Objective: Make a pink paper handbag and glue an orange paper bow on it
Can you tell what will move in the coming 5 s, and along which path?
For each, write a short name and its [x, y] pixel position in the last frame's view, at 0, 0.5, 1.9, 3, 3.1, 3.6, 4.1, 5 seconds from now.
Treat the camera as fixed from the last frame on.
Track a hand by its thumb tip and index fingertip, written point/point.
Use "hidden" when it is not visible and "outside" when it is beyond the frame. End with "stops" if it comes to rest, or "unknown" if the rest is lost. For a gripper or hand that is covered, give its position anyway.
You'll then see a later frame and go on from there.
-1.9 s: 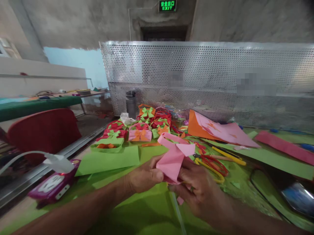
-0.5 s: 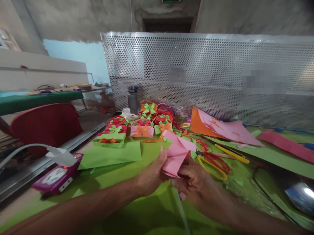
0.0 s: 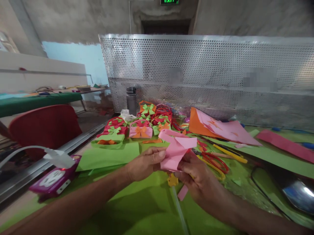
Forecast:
pink paper handbag: [176, 151] [176, 152] [182, 147] [183, 148] [183, 146] [184, 147] [179, 137] [175, 145]
left hand: [166, 156]/[174, 159] [170, 153]/[171, 166] [172, 167]/[181, 155] [170, 164]/[178, 157] [170, 165]/[179, 155] [167, 158]/[169, 158] [160, 149]/[162, 150] [162, 144]/[167, 151]
right hand: [177, 173]/[168, 180] [175, 174]/[162, 176] [181, 170]/[176, 165] [182, 167]/[176, 164] [181, 169]/[176, 165] [184, 172]/[173, 162] [214, 124]/[210, 117] [187, 144]/[187, 126]

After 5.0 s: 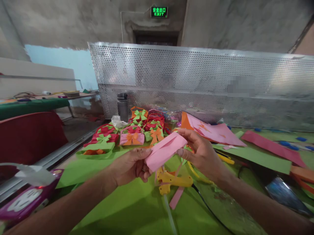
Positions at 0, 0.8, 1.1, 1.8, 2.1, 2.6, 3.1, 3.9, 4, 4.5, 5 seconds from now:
pink paper handbag: [165, 151] [164, 154] [160, 160] [154, 174] [154, 176] [155, 182] [155, 183] [154, 184] [153, 184] [150, 186] [156, 157]
left hand: [152, 152]/[158, 159] [156, 152]/[158, 160] [158, 156]/[152, 161] [159, 163]/[163, 165] [161, 161]/[164, 164] [160, 159]/[165, 165] [161, 167]/[165, 166] [164, 171]/[164, 172] [164, 170]/[163, 172] [164, 166]/[163, 172] [163, 165]/[155, 177]
right hand: [176, 150]/[177, 132] [176, 154]/[176, 139] [173, 160]/[171, 142] [166, 171]/[168, 149] [166, 171]/[168, 150] [164, 174]/[166, 151] [166, 168]/[166, 152] [169, 171]/[172, 170] [169, 171]/[173, 171] [166, 174]/[173, 174] [168, 169]/[171, 172]

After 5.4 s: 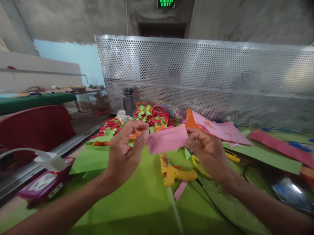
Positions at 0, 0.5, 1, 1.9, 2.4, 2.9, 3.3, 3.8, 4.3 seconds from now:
pink paper handbag: [168, 140] [174, 131] [172, 133] [172, 135] [166, 146] [166, 148] [169, 151] [168, 150] [171, 150]
left hand: [150, 135]/[151, 131] [155, 141]/[154, 142] [158, 142]/[154, 143] [157, 140]/[152, 141] [165, 158]/[162, 130] [168, 159]/[164, 139] [170, 162]/[167, 142] [167, 161]/[164, 138] [171, 160]/[168, 138]
right hand: [185, 141]/[188, 147] [193, 135]/[194, 139] [191, 140]/[193, 143] [190, 138]/[191, 143] [181, 149]/[183, 154] [174, 157]/[180, 134] [174, 158]/[177, 138] [177, 159]/[174, 146] [179, 159]/[176, 141]

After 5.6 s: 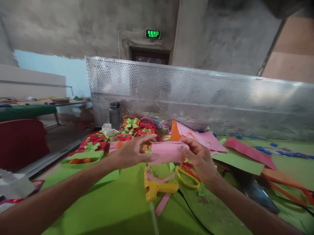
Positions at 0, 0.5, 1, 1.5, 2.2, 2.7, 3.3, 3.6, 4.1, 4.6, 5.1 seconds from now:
pink paper handbag: [169, 153] [165, 163] [160, 168] [157, 164] [155, 170] [155, 172] [153, 170] [151, 170] [152, 171] [154, 166] [150, 168]
left hand: [155, 154]/[157, 138] [140, 157]/[146, 161] [144, 162]/[148, 164] [142, 162]/[146, 162] [146, 165]/[146, 165] [147, 168]/[148, 167] [148, 172]/[149, 164] [147, 174]/[146, 165] [148, 171]/[148, 166] [148, 167]/[145, 157] [152, 169]/[149, 165]
right hand: [180, 148]/[180, 142] [175, 175]/[180, 156] [179, 199]/[168, 197] [183, 169]/[181, 153] [161, 178]/[162, 171] [163, 175]/[162, 174] [164, 177]/[158, 176] [162, 180]/[156, 177] [164, 179]/[157, 174] [164, 171]/[163, 171] [161, 176]/[157, 173]

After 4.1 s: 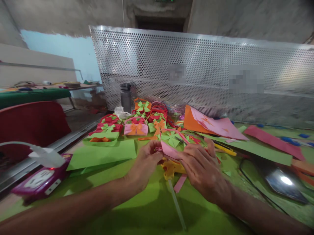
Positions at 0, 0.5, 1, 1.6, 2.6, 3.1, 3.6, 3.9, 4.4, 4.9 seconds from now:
pink paper handbag: [171, 152] [174, 147] [170, 150] [170, 151] [168, 149] [171, 150] [179, 151] [175, 163] [175, 170] [167, 153]
left hand: [167, 152]/[167, 147] [169, 148]/[163, 139] [172, 151]/[168, 146] [173, 154]/[172, 152] [172, 150]/[168, 147] [165, 147]/[165, 148] [178, 165]/[175, 143] [182, 187]/[182, 146] [181, 183]/[187, 153] [175, 167]/[175, 143]
right hand: [184, 161]/[177, 156] [185, 154]/[184, 153] [182, 158]/[178, 155] [183, 164]/[175, 153] [174, 169]/[172, 152] [174, 167]/[176, 146] [182, 163]/[185, 141] [180, 172]/[180, 151] [178, 173]/[172, 155] [180, 170]/[180, 150]

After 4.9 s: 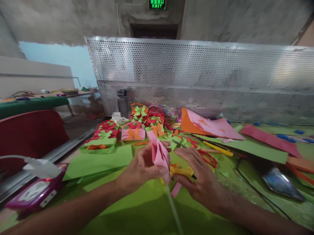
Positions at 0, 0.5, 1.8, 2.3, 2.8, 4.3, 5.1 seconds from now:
pink paper handbag: [161, 159] [165, 158] [169, 160] [171, 159] [171, 159] [177, 162] [176, 163]
left hand: [169, 172]/[170, 147] [165, 171]/[171, 150] [163, 158]/[161, 150] [160, 162]/[169, 160] [162, 163]/[172, 159] [169, 168]/[179, 157] [169, 168]/[172, 174]
right hand: [176, 175]/[175, 154] [180, 168]/[176, 150] [183, 159]/[181, 141] [183, 173]/[178, 166] [180, 175]/[178, 172] [173, 169]/[168, 180] [175, 175]/[175, 188]

